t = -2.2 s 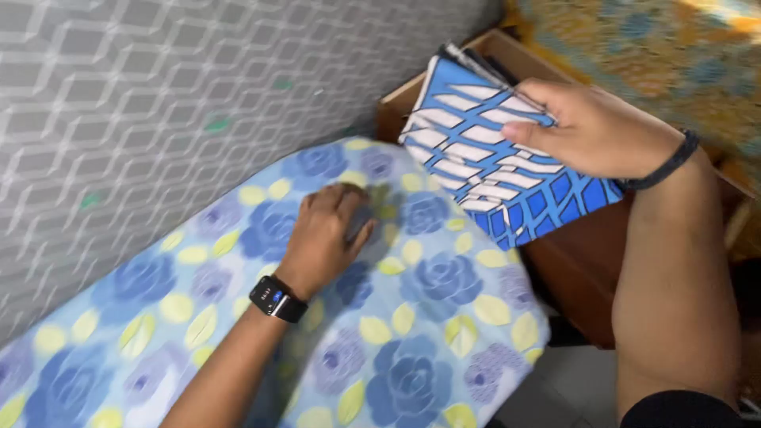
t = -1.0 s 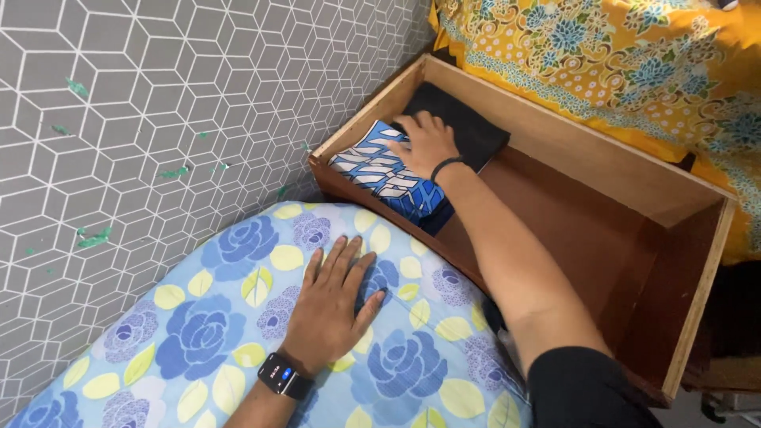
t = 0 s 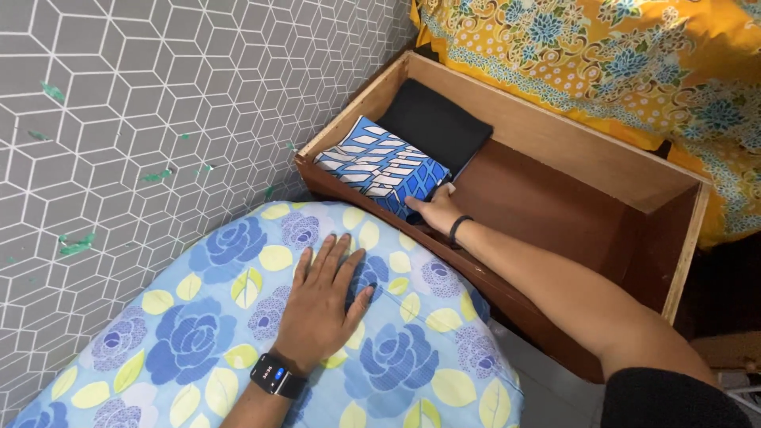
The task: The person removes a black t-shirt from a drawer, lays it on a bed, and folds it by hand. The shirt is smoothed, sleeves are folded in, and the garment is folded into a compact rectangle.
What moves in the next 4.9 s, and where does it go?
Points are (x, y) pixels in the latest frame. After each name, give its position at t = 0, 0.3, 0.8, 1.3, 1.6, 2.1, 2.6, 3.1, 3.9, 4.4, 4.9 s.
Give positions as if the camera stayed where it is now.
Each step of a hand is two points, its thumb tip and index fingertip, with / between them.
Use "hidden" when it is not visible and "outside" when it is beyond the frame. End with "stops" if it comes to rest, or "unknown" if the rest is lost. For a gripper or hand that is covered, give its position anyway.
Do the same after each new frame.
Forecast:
folded blue and white patterned garment: (383, 166) (373, 167) (387, 159) (376, 178) (313, 238) stops
left hand: (370, 291)/(362, 251) (369, 292)/(360, 252) (368, 292)/(360, 254) (367, 295)/(358, 264) (295, 381)/(271, 343) outside outside outside outside outside outside
right hand: (405, 198)/(442, 186) (411, 164)/(439, 158) (362, 185)/(344, 180) (340, 171)/(338, 153) (253, 318)/(225, 296) outside outside outside (61, 409)/(66, 405) outside/(103, 400) (131, 346)/(83, 299)

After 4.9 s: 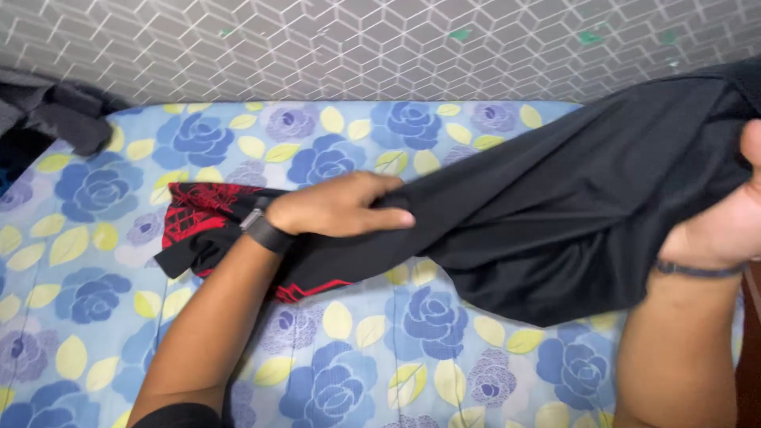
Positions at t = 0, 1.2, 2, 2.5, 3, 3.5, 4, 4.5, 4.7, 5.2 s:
black polo shirt with red and white print: (476, 226) (487, 189) (456, 13) (402, 244) (409, 253) (417, 249) (411, 246) (412, 277) (409, 274) (405, 271)
left hand: (409, 219)/(396, 215) (279, 186)/(274, 172) outside (141, 305)/(141, 191) (239, 154)/(211, 167) (240, 181)/(209, 171) (320, 356)/(335, 334) (297, 239)/(274, 230) (222, 126)/(188, 124) (206, 131)/(173, 104)
right hand: (742, 138)/(754, 83) (689, 175)/(696, 133) unknown

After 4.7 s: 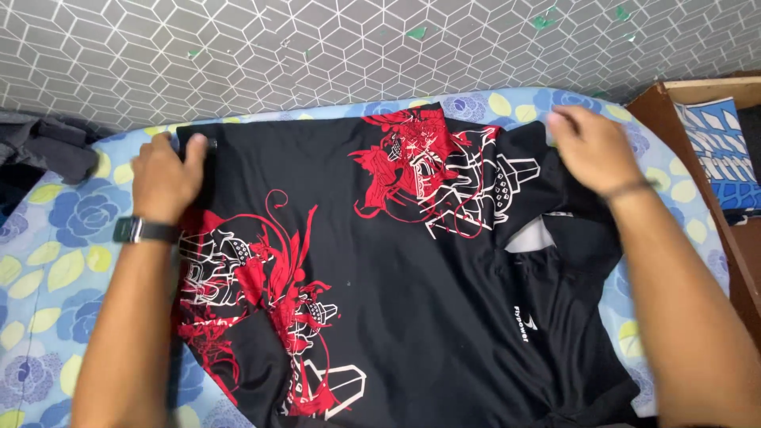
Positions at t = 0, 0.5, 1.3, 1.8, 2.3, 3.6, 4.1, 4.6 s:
black polo shirt with red and white print: (398, 267) (395, 266) (392, 270) (396, 271) (393, 267) (404, 265) (408, 274) (419, 296)
left hand: (205, 142)/(173, 144) (191, 149)/(156, 125) (325, 176)/(317, 151) (322, 176)/(316, 149) (430, 129)/(427, 112) (212, 199)/(163, 218) (233, 254)/(198, 252) (190, 215)/(155, 207)
right hand: (546, 126)/(549, 124) (540, 137)/(538, 137) (467, 139)/(475, 152) (511, 106)/(515, 105) (496, 148)/(498, 137) (600, 215)/(641, 240) (619, 344)/(634, 363) (700, 301)/(709, 304)

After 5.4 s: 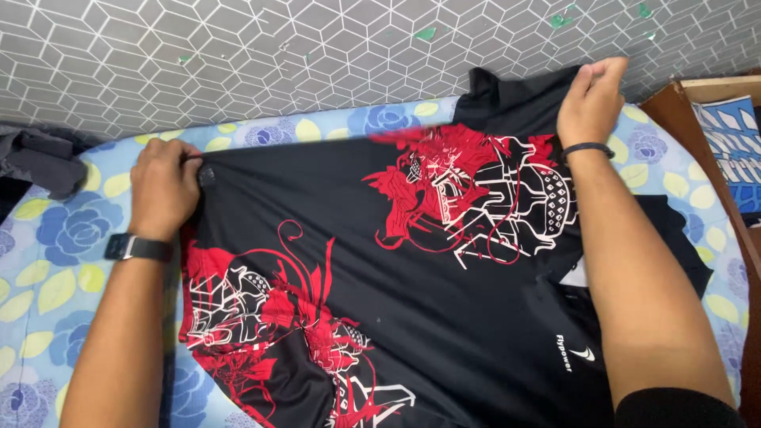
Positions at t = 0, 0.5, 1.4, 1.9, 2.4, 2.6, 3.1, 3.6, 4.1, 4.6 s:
black polo shirt with red and white print: (422, 285) (416, 268) (422, 256) (421, 257) (420, 251) (418, 249) (422, 245) (416, 242) (420, 241) (425, 239)
left hand: (193, 165)/(196, 158) (344, 208)/(335, 164) (414, 208)/(422, 166) (413, 207)/(421, 165) (518, 248)/(510, 244) (566, 244)/(556, 247) (571, 247)/(561, 248) (579, 258)/(592, 225) (576, 263)/(586, 229) (590, 251)/(586, 246)
right hand: (589, 69)/(593, 73) (557, 99)/(581, 101) (568, 169)/(593, 178) (602, 174)/(625, 209) (659, 266)/(676, 265) (639, 290)/(636, 275) (667, 255)/(665, 259) (659, 264)/(669, 263) (640, 260)/(651, 246) (663, 258)/(679, 233)

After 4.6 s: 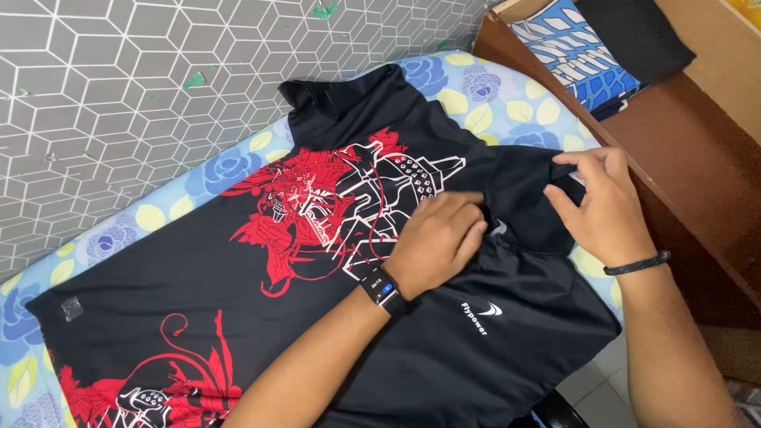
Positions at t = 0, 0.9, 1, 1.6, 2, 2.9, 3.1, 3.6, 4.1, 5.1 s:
black polo shirt with red and white print: (333, 285) (333, 285) (333, 285) (333, 285) (334, 286) (337, 289) (338, 290) (341, 286) (340, 291) (338, 308)
left hand: (483, 226)/(479, 222) (486, 235)/(481, 200) (493, 246)/(482, 200) (493, 249)/(469, 233) (481, 252)/(470, 246) (459, 230)/(467, 218) (425, 189)/(429, 181) (380, 173)/(365, 137) (398, 190)/(389, 149) (324, 274)/(328, 235)
right hand: (554, 192)/(555, 163) (584, 184)/(582, 146) (586, 182)/(581, 149) (532, 211)/(550, 184) (594, 208)/(615, 216) (488, 200)/(486, 174) (474, 183)/(476, 152) (473, 143)/(494, 132) (430, 103)/(447, 100) (393, 111)/(401, 99)

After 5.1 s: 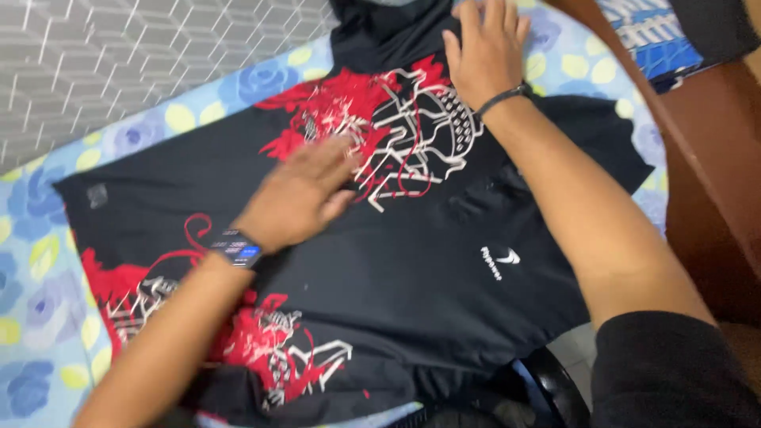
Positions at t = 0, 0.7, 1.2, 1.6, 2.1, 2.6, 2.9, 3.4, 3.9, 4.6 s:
black polo shirt with red and white print: (357, 232) (347, 243) (341, 239) (325, 249) (331, 254) (359, 244) (359, 235) (363, 231) (360, 236) (352, 238)
left hand: (348, 196)/(358, 157) (279, 342)/(256, 344) (131, 186)/(114, 188) (124, 184)/(116, 187) (122, 183)/(114, 186) (95, 175)/(59, 192) (57, 174)/(45, 183) (67, 151)/(69, 171) (66, 148)/(56, 169) (231, 154)/(211, 120)
right hand: (444, 37)/(456, 23) (377, 154)/(385, 136) outside/(268, 382) outside outside (425, 75)/(439, 51) (469, 10)/(476, 3) outside/(495, 19) (466, 5)/(474, 2) (435, 87)/(427, 46)

